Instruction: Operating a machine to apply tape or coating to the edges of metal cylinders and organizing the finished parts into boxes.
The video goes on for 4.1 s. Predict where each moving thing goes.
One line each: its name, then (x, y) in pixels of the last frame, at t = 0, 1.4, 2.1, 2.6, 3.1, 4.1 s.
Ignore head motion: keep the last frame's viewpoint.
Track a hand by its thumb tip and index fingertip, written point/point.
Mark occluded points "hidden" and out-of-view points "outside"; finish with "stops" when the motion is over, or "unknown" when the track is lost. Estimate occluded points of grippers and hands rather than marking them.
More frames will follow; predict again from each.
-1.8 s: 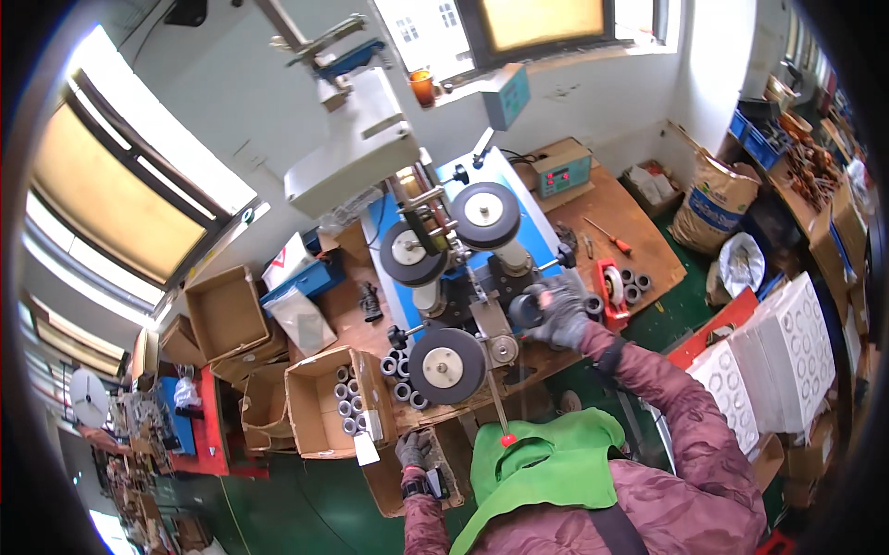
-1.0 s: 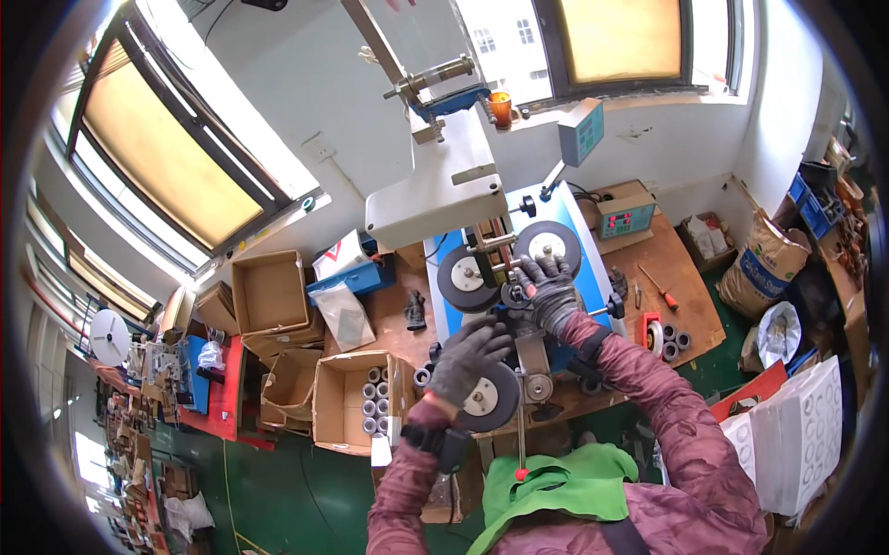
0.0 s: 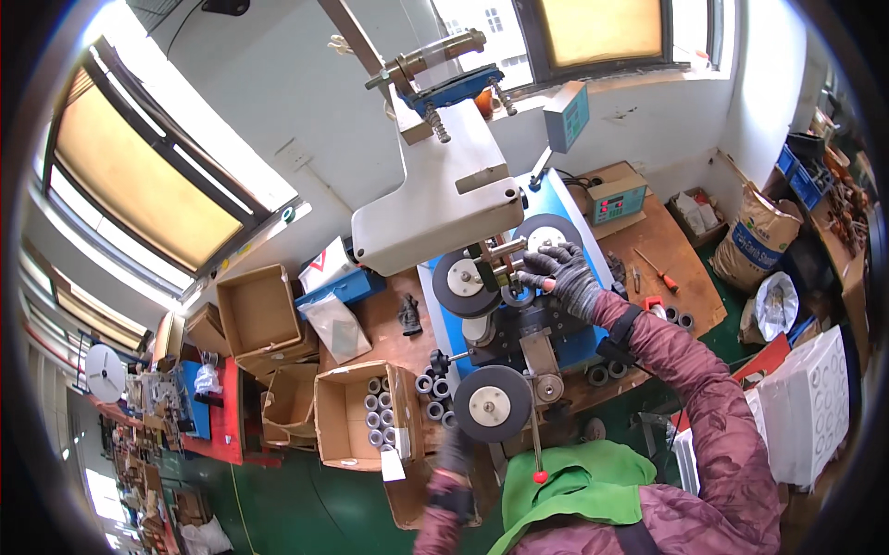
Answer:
roller arm with red-knob lever: (492, 404) (538, 332) (534, 335) (536, 341) stops
left hand: (461, 421)/(470, 411) (470, 370)/(469, 368) (454, 379)/(442, 364) (460, 383)/(453, 369) (498, 378)/(498, 366) (515, 327)/(510, 317)
right hand: (542, 299)/(520, 277) (660, 286)/(658, 270) (487, 148)/(480, 125) (500, 159)/(497, 147) (519, 282)/(526, 277) (560, 399)/(557, 390)

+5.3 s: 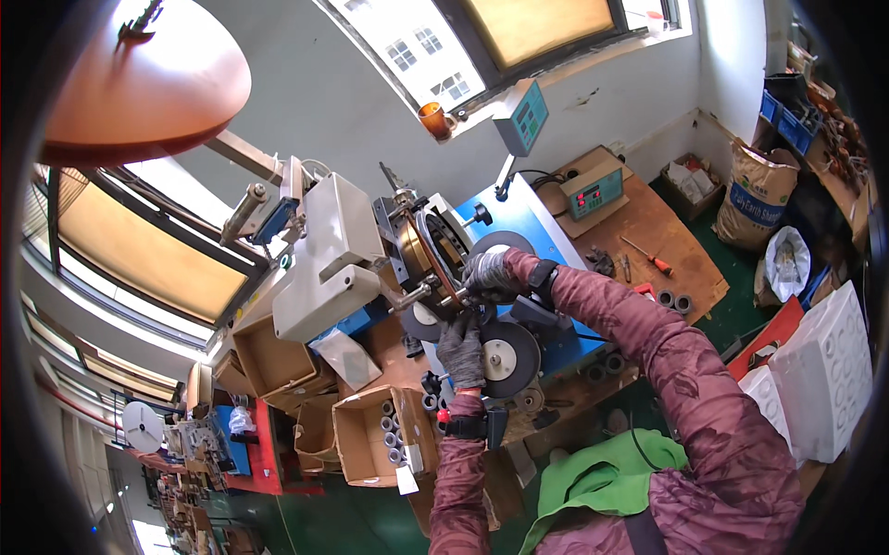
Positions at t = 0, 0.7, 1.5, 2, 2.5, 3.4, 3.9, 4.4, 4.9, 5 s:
left hand: (474, 322)/(466, 314) (610, 383)/(606, 373) (577, 436)/(575, 433) (493, 507)/(498, 508) (493, 490)/(494, 489) (497, 489)/(498, 489) (499, 486)/(495, 487) (515, 535)/(518, 535) (485, 526)/(484, 526) (475, 510)/(473, 508)
right hand: (472, 298)/(469, 299) (476, 283)/(470, 271) (481, 290)/(473, 268) (481, 288)/(477, 273) (483, 289)/(482, 278) (479, 287)/(476, 276) (502, 265)/(502, 259) (504, 234)/(500, 224) (483, 274)/(483, 268) (491, 273)/(492, 269)

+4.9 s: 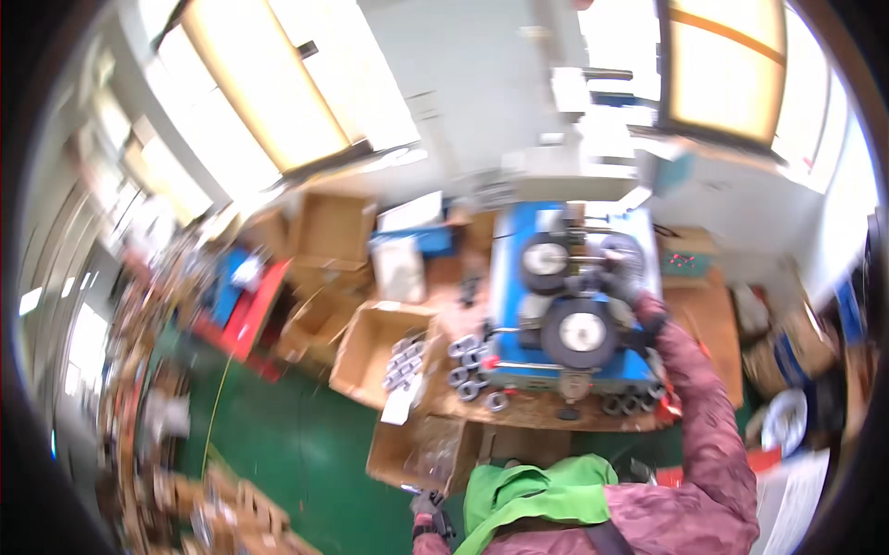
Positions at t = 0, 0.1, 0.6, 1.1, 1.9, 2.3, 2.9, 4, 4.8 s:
silver tape-wrapped metal ring: (496, 401) (496, 401) (496, 401) (506, 398) (482, 493) (432, 496) (360, 468) (299, 445) (371, 459)
small black scissors: hidden hidden (574, 429) (563, 473) (505, 511) (462, 527) (345, 450) (427, 407) (392, 457)
strip of clear tape: hidden hidden hidden hidden hidden (459, 505) (378, 452) (340, 424) hidden
left hand: (433, 487)/(431, 486) (440, 467)/(438, 464) (563, 468)/(571, 467) (513, 417)/(517, 404) (494, 497)/(487, 474) (447, 499)/(435, 476) (371, 468)/(371, 451) (312, 446)/(302, 441) (382, 464)/(381, 460)
right hand: (609, 267)/(612, 263) (622, 270)/(624, 267) (567, 450)/(559, 446) (578, 499)/(574, 496) (511, 506)/(489, 514) (471, 517)/(463, 522) (370, 450)/(370, 447) (453, 402)/(453, 406) (418, 457)/(422, 466)

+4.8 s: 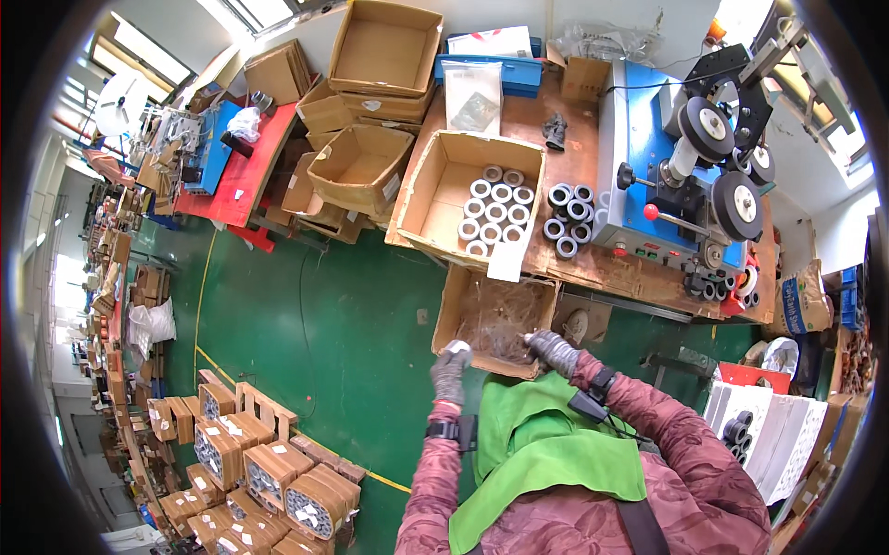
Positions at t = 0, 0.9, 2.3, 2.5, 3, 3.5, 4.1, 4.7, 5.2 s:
silver tape-wrapped metal ring: (458, 350) (462, 373) (619, 323) (631, 319) (626, 322) (633, 327) (674, 302) (694, 317) (703, 305)
small black scissors: (529, 343) (634, 320) (731, 278) stops
left hand: (464, 354)/(458, 348) (457, 374)/(462, 369) (624, 330)/(618, 323) (634, 321)/(629, 319) (630, 322)/(624, 324) (636, 331)/(631, 325) (678, 313)/(674, 303) (696, 324)/(686, 316) (708, 300)/(701, 298)
right hand: (527, 338)/(525, 348) (596, 323)/(593, 323) (725, 313)/(726, 316) (720, 325)/(718, 326) (725, 313)/(715, 323) (705, 328)/(701, 328) (714, 322)/(707, 319) (701, 324)/(699, 298) (701, 300)/(704, 287)

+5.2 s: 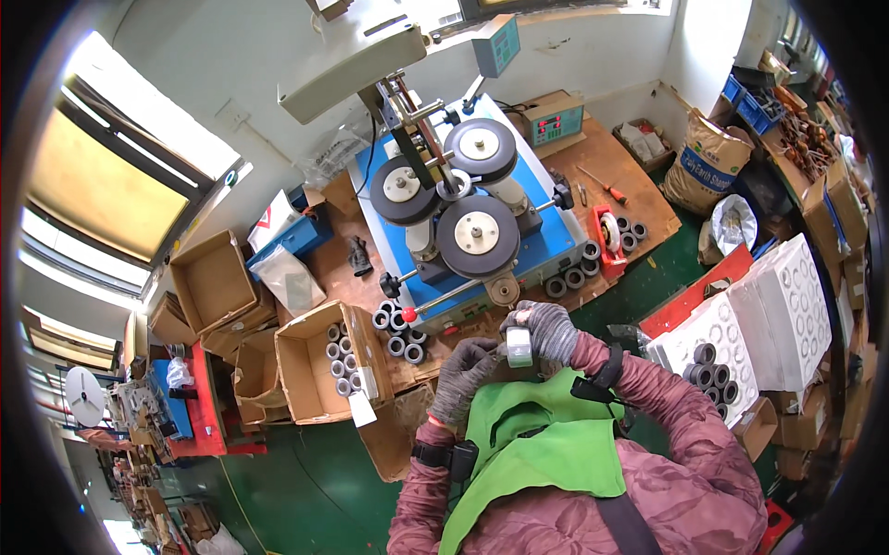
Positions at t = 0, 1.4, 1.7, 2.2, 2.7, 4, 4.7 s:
silver tape-wrapped metal ring: (518, 347) (503, 373) (513, 369) (508, 374) (514, 368) (421, 375) (348, 401)
left hand: (494, 360)/(489, 360) (512, 382)/(500, 372) (523, 376)/(512, 368) (520, 380)/(509, 373) (526, 378)/(511, 370) (432, 384)/(428, 372) (361, 403)/(356, 402)
right hand: (511, 345)/(508, 330) (608, 265)/(616, 257) (617, 279)/(626, 276) (610, 277)/(617, 278) (601, 312)/(604, 316) (492, 372)/(477, 351) (617, 375)/(618, 370)

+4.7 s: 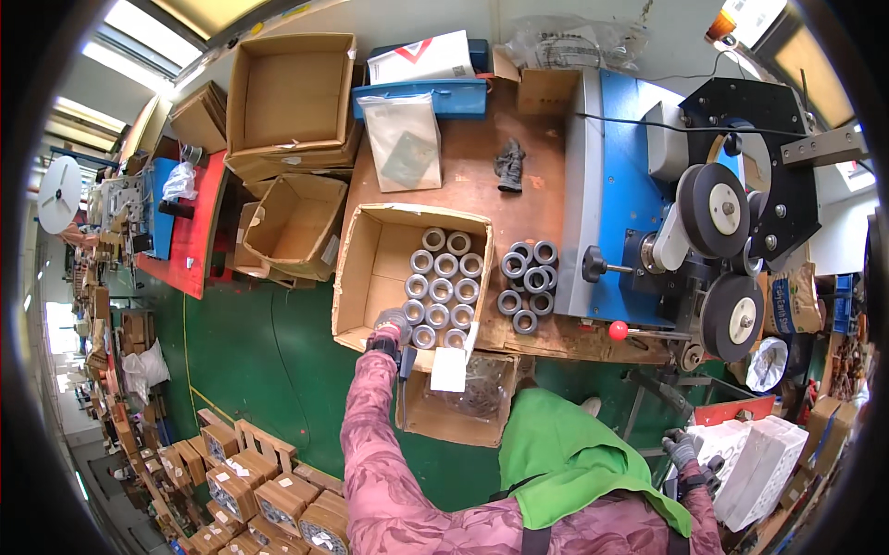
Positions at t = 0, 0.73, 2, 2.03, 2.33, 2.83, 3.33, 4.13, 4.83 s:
left hand: (409, 332)/(402, 326) (406, 334)/(400, 332) (632, 415)/(632, 407) (631, 418)/(631, 410) (586, 428)/(585, 420) (502, 459)/(502, 454) (443, 528)/(440, 526) (481, 526)/(483, 523) (471, 520)/(468, 516)
right hand: (664, 441)/(666, 436) (651, 464)/(653, 459) (610, 483)/(612, 480) (606, 488)/(608, 485) (607, 471)/(609, 468) (613, 459)/(614, 454) (587, 419)/(585, 417) (560, 429)/(560, 425) (593, 451)/(595, 443)

